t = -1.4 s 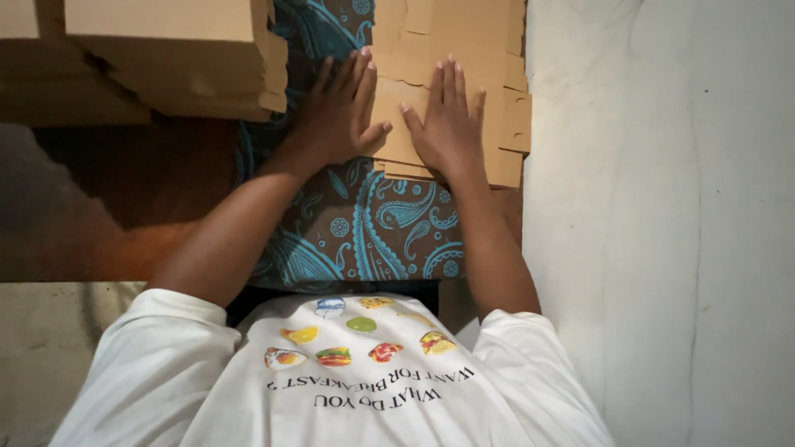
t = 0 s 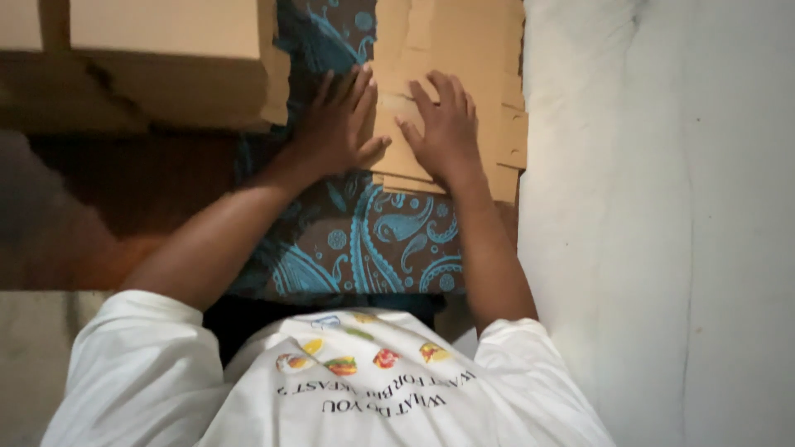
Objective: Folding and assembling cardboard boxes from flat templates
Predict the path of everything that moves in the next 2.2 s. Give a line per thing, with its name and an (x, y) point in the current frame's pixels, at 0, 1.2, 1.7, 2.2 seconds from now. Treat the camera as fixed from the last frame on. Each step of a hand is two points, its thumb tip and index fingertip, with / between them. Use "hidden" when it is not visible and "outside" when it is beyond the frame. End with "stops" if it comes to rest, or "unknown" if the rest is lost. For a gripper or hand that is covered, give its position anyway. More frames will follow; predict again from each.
flat brown cardboard box template: (420, 75) (418, 89) (419, 82) (422, 91)
left hand: (387, 139)/(377, 81) (375, 183)/(378, 98) (373, 176)/(380, 96) (371, 187)/(381, 111)
right hand: (400, 117)/(411, 83) (401, 118)/(433, 76) (414, 111)/(431, 84) (441, 94)/(429, 98)

